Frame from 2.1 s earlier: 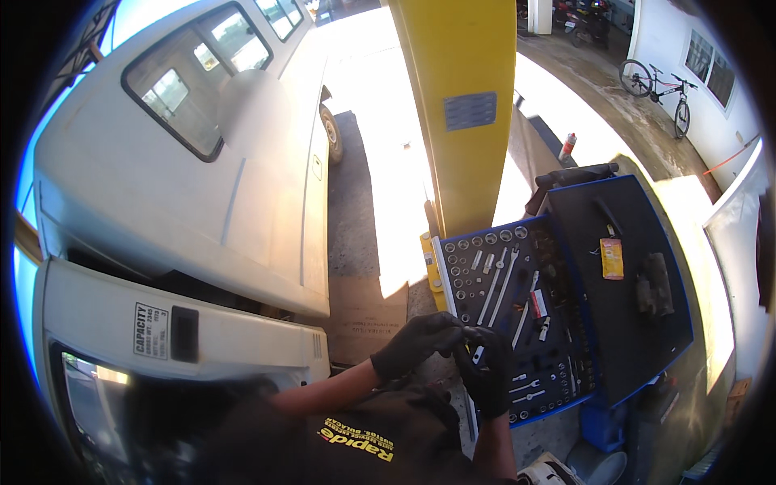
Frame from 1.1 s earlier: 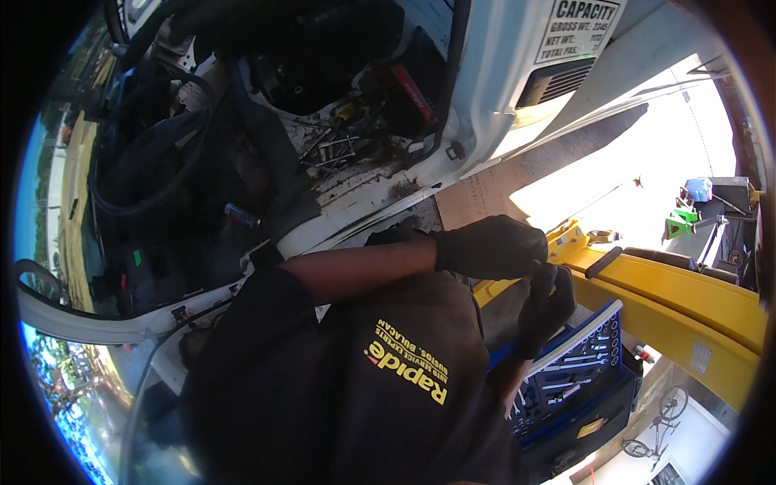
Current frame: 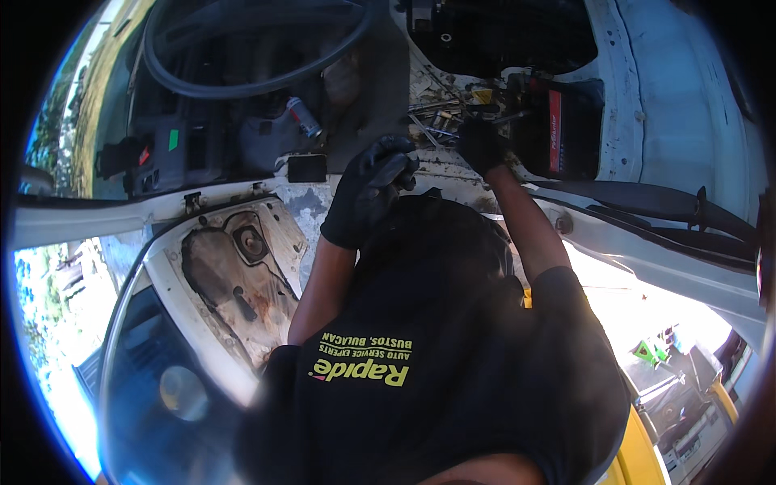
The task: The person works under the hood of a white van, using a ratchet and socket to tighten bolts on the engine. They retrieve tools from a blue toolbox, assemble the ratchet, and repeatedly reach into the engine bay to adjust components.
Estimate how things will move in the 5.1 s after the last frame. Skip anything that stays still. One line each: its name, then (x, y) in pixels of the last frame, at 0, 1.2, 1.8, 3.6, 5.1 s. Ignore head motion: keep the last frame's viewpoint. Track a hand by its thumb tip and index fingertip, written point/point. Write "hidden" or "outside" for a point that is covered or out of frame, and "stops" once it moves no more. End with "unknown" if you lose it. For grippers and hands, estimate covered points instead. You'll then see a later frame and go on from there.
chrome ratchet with extension bar and dark grip: (475, 126) (560, 225) (540, 184) (544, 77) hidden
small chrome socket: hidden (490, 164) (495, 132) hidden hidden
left hand: (400, 159)/(407, 149) (469, 155)/(478, 147) (447, 144)/(457, 141) (424, 68)/(424, 61) (397, 47)/(369, 53)
right hand: (463, 136)/(464, 130) (554, 225)/(554, 216) (535, 183)/(533, 181) (537, 78)/(541, 71) (534, 41)/(528, 35)

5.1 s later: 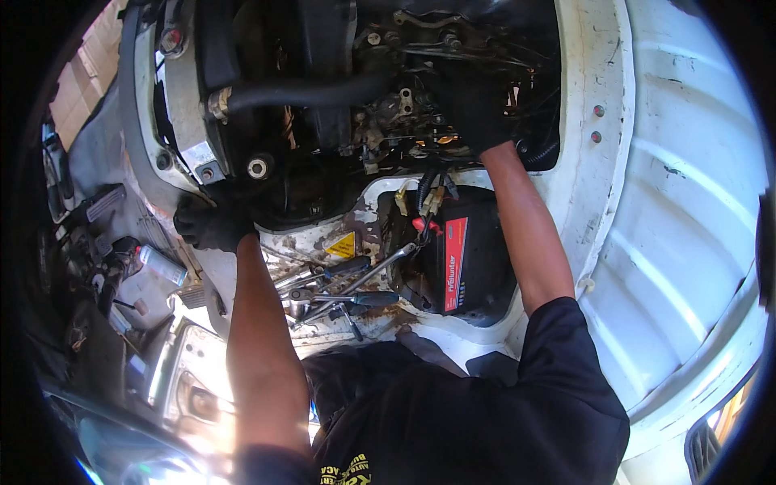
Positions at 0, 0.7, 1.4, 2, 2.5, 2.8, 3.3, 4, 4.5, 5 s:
left hand: (210, 180)/(181, 208) (216, 177)/(185, 203) (218, 178)/(188, 200) (222, 184)/(200, 187) (395, 79)/(412, 71) (391, 86)/(406, 78) (386, 88)/(391, 72) stops
right hand: (437, 85)/(426, 73) (447, 80)/(432, 69) (447, 88)/(442, 69) (430, 81)/(437, 66) (422, 77)/(428, 62) stops

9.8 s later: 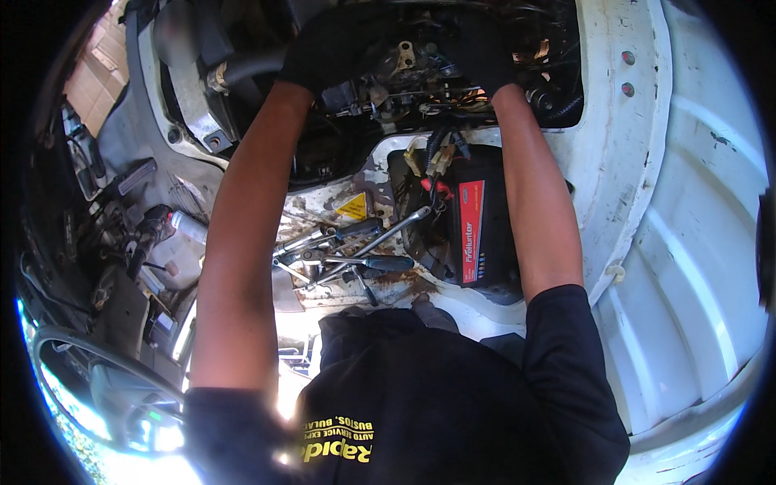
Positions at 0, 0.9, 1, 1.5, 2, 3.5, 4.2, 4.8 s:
left hand: (386, 39)/(395, 25) (388, 39)/(396, 25) (389, 40)/(398, 25) (386, 40)/(396, 26) (385, 40)/(395, 27) (384, 44)/(359, 42) (376, 47)/(355, 43) (406, 33)/(405, 32)
right hand: (438, 36)/(452, 10) (440, 41)/(452, 14) (443, 43)/(453, 18) (440, 37)/(453, 12) (441, 34)/(454, 11) (453, 42)/(452, 25) (465, 39)/(471, 21) (462, 39)/(470, 33)

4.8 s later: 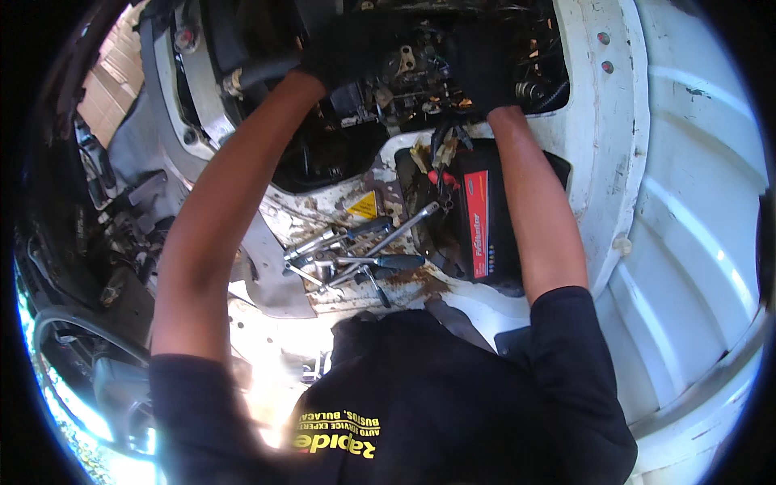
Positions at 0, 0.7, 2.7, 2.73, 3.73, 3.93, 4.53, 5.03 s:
left hand: (407, 38)/(406, 37) (405, 28)/(407, 23) (415, 40)/(423, 37) (414, 40)/(423, 38) (418, 38)/(422, 36) (419, 39)/(424, 38) (403, 42)/(413, 24) (397, 82)/(397, 75)
right hand: (458, 43)/(465, 37) (452, 42)/(457, 39) (439, 44)/(446, 33) (440, 42)/(447, 31) (443, 41)/(454, 25) (447, 36)/(459, 21) (444, 41)/(450, 33) (444, 38)/(446, 19)

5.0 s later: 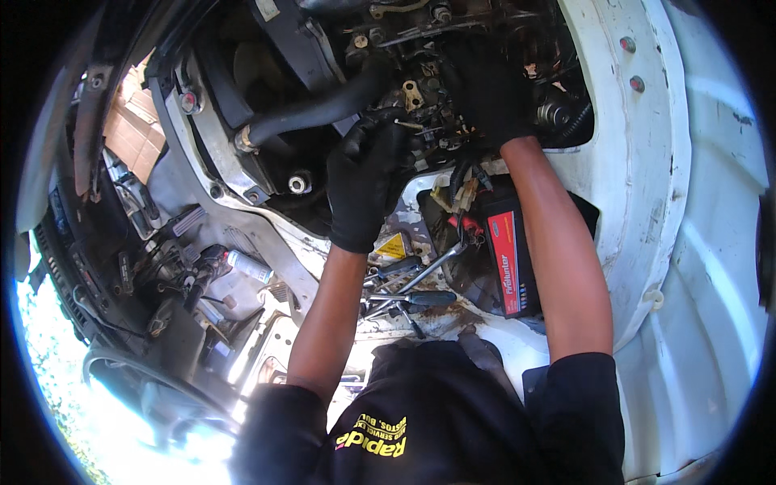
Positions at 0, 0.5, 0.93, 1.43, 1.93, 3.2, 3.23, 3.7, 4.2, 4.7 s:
small metal bolt: (409, 124) (411, 109) (416, 92) (405, 101) (334, 404) (499, 461) (502, 460) hidden hidden hidden
left hand: (397, 132)/(399, 120) (400, 117)/(399, 103) (403, 99)/(394, 79) (404, 122)/(397, 95) (314, 412)/(324, 381) (500, 464)/(507, 458) (502, 464)/(508, 458) (511, 464)/(515, 458) (509, 458)/(512, 454) (505, 455)/(508, 450)
right hand: (449, 63)/(447, 41) (450, 72)/(453, 45) (450, 75)/(450, 47) (448, 69)/(451, 44) (459, 151)/(464, 143) (499, 437)/(499, 436) (497, 437)/(497, 435) (493, 430)/(492, 428) (489, 436)/(485, 434) (490, 427)/(485, 426)

